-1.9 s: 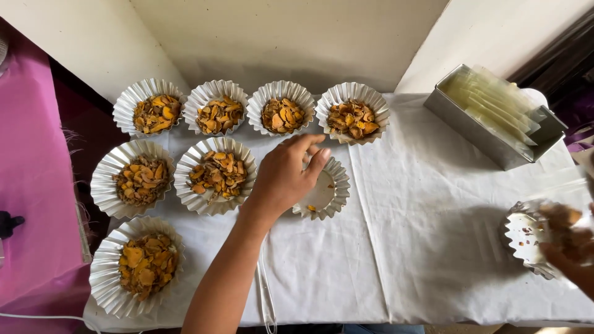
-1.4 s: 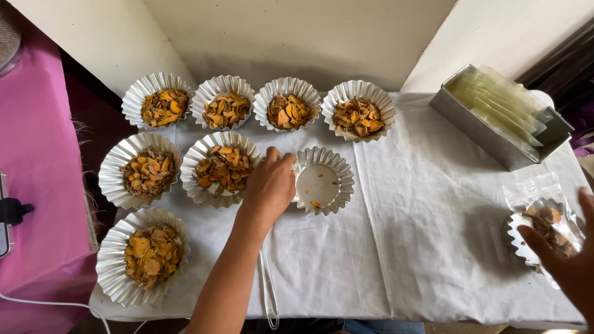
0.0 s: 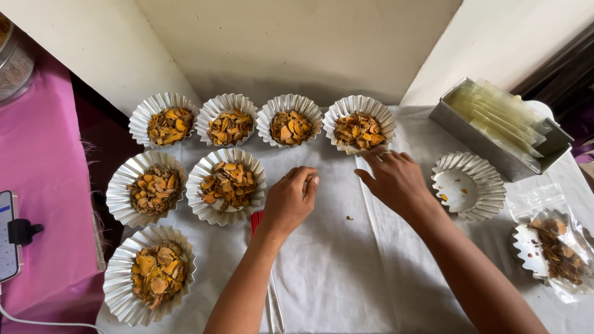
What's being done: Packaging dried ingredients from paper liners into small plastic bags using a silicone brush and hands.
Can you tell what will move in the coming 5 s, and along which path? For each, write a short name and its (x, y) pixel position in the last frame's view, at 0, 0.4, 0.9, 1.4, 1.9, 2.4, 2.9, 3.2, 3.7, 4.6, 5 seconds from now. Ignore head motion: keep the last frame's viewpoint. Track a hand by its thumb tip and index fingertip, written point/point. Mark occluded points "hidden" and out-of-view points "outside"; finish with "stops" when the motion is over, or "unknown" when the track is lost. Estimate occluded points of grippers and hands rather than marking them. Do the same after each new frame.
small fluted metal tin: (468, 186) (468, 186) (468, 186) (468, 186) (468, 186) (468, 186) (468, 184) (428, 184) (391, 192) stops
fluted metal tin of dried slices: (358, 124) (362, 141) (349, 190) (343, 193) (342, 192) (342, 192) (342, 192) (342, 192) (318, 193) (313, 193) (313, 193)
red silicone brush with clear handle: (270, 278) (270, 278) (270, 278) (270, 278) (265, 271) (276, 268) (271, 252) (295, 185) (280, 181) (228, 172) (227, 183)
left hand: (316, 180)/(314, 175) (316, 180)/(315, 175) (316, 177)/(315, 172) (273, 182)/(267, 176) (268, 270)/(258, 272) (267, 272)/(280, 245) (286, 260)/(284, 253) (314, 199)/(294, 202) (281, 199)/(277, 197) (244, 166)/(257, 166) (268, 170)/(258, 172)
right hand: (359, 172)/(365, 156) (365, 176)/(370, 176) (360, 230)/(361, 224) (373, 202)/(377, 202) (401, 191)/(405, 194) (407, 195)/(409, 176) (447, 209)/(450, 189) (413, 211)/(411, 203) (395, 229)/(381, 223) (318, 206)/(322, 193) (323, 192)/(325, 180)

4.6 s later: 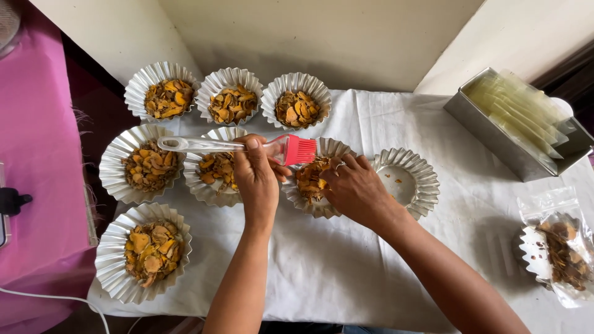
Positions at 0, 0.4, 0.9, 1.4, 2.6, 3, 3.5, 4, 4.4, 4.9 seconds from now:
red silicone brush with clear handle: (238, 147) (237, 158) (286, 215) (269, 173) (263, 169) (260, 165) (266, 163) (291, 180) (273, 170) (268, 166)
left hand: (252, 143)/(264, 144) (277, 149)/(265, 150) (322, 179)/(315, 181) (300, 153)/(291, 150) (296, 153)/(290, 151) (294, 146)/(286, 145) (300, 148)/(291, 145) (316, 162)/(311, 157) (305, 152)/(297, 147) (300, 148)/(292, 143)
right hand: (324, 190)/(328, 177) (330, 175)/(333, 163) (346, 165)/(347, 154) (382, 177)/(383, 165) (401, 168)/(400, 165) (336, 185)/(345, 178) (337, 184)/(338, 175) (349, 156)/(352, 147) (381, 165)/(389, 152) (329, 179)/(333, 169)

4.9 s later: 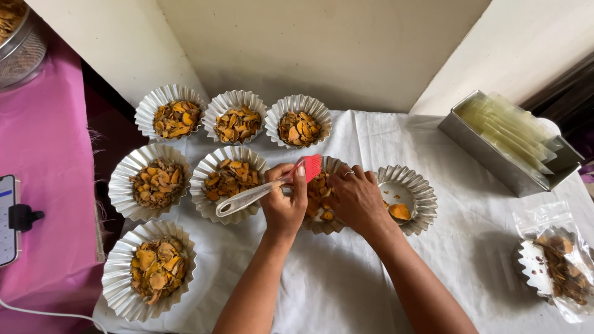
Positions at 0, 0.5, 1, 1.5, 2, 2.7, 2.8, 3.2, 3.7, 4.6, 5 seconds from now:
red silicone brush with clear handle: (270, 186) (285, 204) (271, 191) (264, 181) (280, 190) (268, 188) (270, 188) (276, 192) (293, 194) (275, 188) (280, 211)
left hand: (300, 168)/(293, 164) (319, 188)/(312, 184) (302, 172)/(293, 166) (295, 168)/(285, 161) (312, 175)/(304, 169) (301, 171)/(293, 166) (303, 170)/(295, 166) (313, 179)/(305, 174) (322, 181)/(318, 177) (305, 170)/(299, 167) (311, 188)/(304, 183)
right hand: (329, 197)/(333, 188) (344, 187)/(346, 181) (386, 184)/(395, 175) (333, 190)/(340, 187) (350, 173)/(350, 176) (341, 187)/(346, 182) (334, 188)/(341, 183) (350, 176)/(350, 177) (363, 176)/(363, 173) (329, 188)/(331, 186) (348, 175)/(346, 172)

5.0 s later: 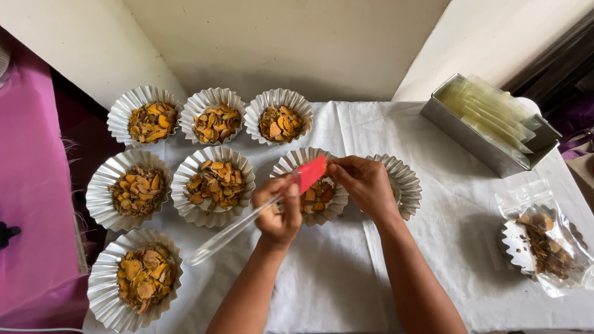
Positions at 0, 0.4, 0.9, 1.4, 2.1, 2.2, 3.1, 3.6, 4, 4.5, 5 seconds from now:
red silicone brush with clear handle: (262, 210) (254, 193) (247, 191) (262, 181) (239, 186) (237, 185) (247, 183) (243, 182) (243, 182) (256, 182) (245, 184)
left hand: (292, 184)/(284, 179) (286, 171)/(278, 167) (278, 171)/(269, 166) (293, 171)/(286, 167) (271, 166)/(263, 163) (269, 167)/(262, 163) (281, 165)/(274, 165) (275, 163)/(269, 162) (275, 164)/(268, 163) (288, 170)/(282, 168) (276, 167)/(270, 165)
right hand: (330, 167)/(328, 165) (375, 168)/(375, 161) (309, 201)/(312, 191) (340, 167)/(336, 163) (306, 202)/(299, 194) (303, 206)/(295, 196) (362, 176)/(362, 160) (322, 180)/(325, 179) (309, 185)/(312, 185) (331, 170)/(328, 161) (380, 177)/(379, 174)

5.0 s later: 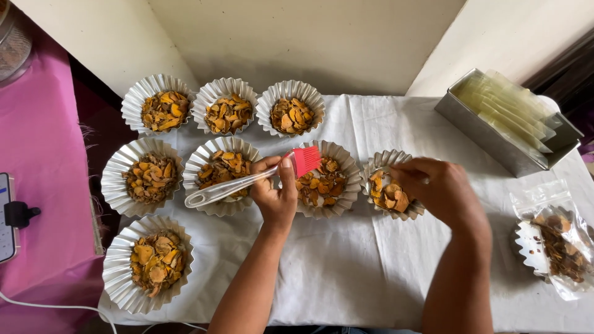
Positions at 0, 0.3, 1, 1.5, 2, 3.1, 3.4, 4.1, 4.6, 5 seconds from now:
red silicone brush with clear handle: (254, 178) (256, 177) (285, 193) (263, 182) (259, 185) (247, 177) (253, 179) (275, 183) (273, 180) (286, 187)
left hand: (286, 162)/(281, 160) (287, 161)/(279, 158) (314, 178)/(307, 173) (294, 164)/(286, 158) (289, 161)/(282, 157) (276, 157)/(270, 156) (285, 161)/(280, 160) (303, 162)/(297, 159) (300, 159)/(294, 157) (315, 172)/(308, 169)
right hand: (392, 175)/(390, 172) (370, 181)/(371, 171) (345, 169)/(342, 165) (381, 173)/(384, 168) (333, 173)/(336, 171) (319, 170)/(320, 164) (324, 169)/(329, 166) (389, 176)/(394, 168) (329, 181)/(334, 182) (334, 163)/(334, 158)

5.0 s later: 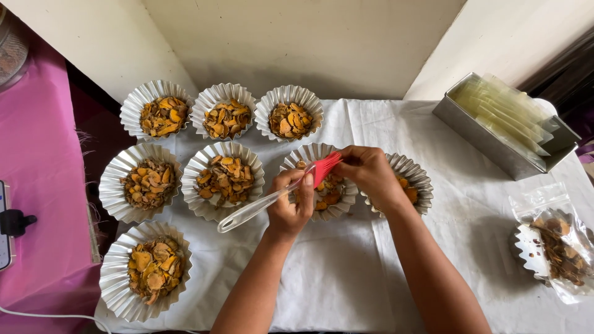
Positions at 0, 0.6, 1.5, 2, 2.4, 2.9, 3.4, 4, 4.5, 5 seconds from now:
red silicone brush with clear handle: (281, 192) (261, 185) (259, 187) (267, 189) (260, 183) (253, 182) (258, 177) (246, 182) (279, 187) (258, 185)
left hand: (310, 176)/(303, 173) (291, 167)/(285, 164) (288, 166)/(281, 164) (300, 175)/(292, 172) (291, 168)/(284, 166) (283, 165)/(277, 163) (289, 163)/(283, 162) (277, 163)/(268, 160) (304, 171)/(297, 167) (287, 168)/(277, 163)
right hand: (329, 167)/(328, 162) (387, 178)/(386, 176) (322, 184)/(324, 179) (331, 162)/(329, 158) (386, 167)/(382, 163) (336, 180)/(339, 173) (338, 180)/(343, 172) (318, 183)/(317, 179) (338, 164)/(336, 160) (344, 171)/(343, 167)

